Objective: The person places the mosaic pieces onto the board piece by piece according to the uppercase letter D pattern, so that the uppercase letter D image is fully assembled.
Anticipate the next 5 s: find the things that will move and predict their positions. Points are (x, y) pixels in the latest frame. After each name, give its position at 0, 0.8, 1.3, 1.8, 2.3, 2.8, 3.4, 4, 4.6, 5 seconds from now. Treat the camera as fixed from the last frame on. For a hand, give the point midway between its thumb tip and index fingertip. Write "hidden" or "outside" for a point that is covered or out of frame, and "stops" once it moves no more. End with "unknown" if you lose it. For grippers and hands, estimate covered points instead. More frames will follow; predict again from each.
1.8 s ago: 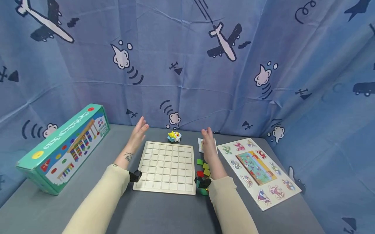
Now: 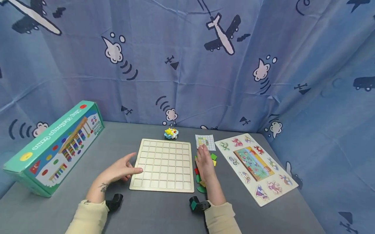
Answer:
light green square tile: (198, 159) (198, 159) (198, 159) (198, 159) (197, 158) (198, 155) (173, 138) (157, 142) (153, 148) (153, 148)
left hand: (146, 160) (143, 175) stops
right hand: (210, 146) (220, 145) (226, 156) (211, 154) (204, 158) (205, 157) (179, 140) (165, 143) (162, 148) (161, 147)

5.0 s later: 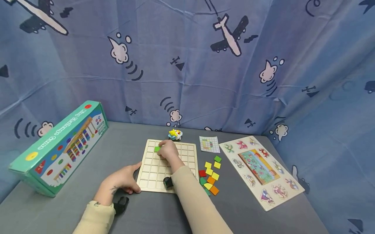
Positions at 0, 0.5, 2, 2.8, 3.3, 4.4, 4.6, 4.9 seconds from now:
light green square tile: (218, 159) (218, 159) hidden (210, 144) (185, 137) (166, 148) stops
right hand: (165, 149) (187, 136) (223, 159) (216, 146) (189, 137) (174, 149) stops

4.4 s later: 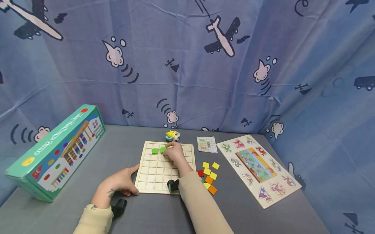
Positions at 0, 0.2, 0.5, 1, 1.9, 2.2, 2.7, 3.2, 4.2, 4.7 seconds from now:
yellow square tile: (216, 166) (216, 166) (216, 166) (216, 166) (216, 166) (216, 166) (216, 166) (215, 165) (208, 151) (181, 141)
right hand: (171, 150) (171, 151) (171, 151) (170, 151) (199, 144) (209, 147) (222, 156) (222, 165) (214, 153) (188, 143)

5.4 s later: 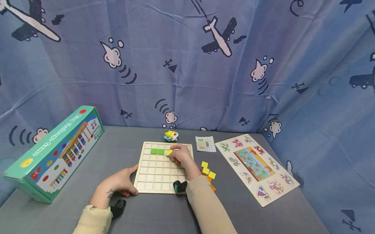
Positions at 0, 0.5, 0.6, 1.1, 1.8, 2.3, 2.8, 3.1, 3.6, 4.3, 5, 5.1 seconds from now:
right hand: (176, 152) (176, 151) (176, 151) (175, 152) (184, 143) (208, 149) (212, 163) (210, 172) (207, 179) (212, 181) (215, 183) (216, 184)

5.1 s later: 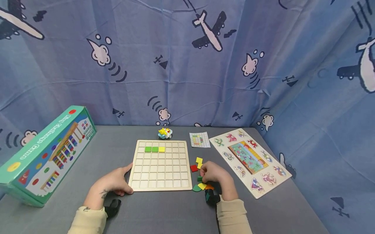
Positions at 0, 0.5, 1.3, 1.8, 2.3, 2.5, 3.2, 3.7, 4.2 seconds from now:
dark green quarter-circle tile: (199, 179) (198, 156) (169, 146) (168, 151) (167, 155) stops
right hand: (211, 179) (205, 159) (175, 145) (176, 152) (176, 155) (176, 155) (176, 155) (183, 148) (198, 153)

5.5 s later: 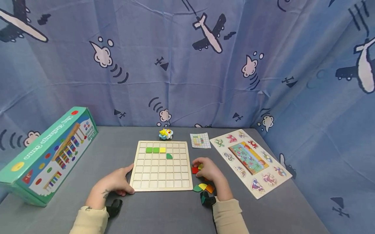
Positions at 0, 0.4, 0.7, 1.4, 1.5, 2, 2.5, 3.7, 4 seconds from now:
red square tile: (195, 170) (195, 171) (196, 169) (183, 160) (180, 159) (170, 161) stops
right hand: (200, 170) (201, 171) (202, 169) (190, 160) (187, 160) (177, 159) (177, 161) (198, 155) (204, 163)

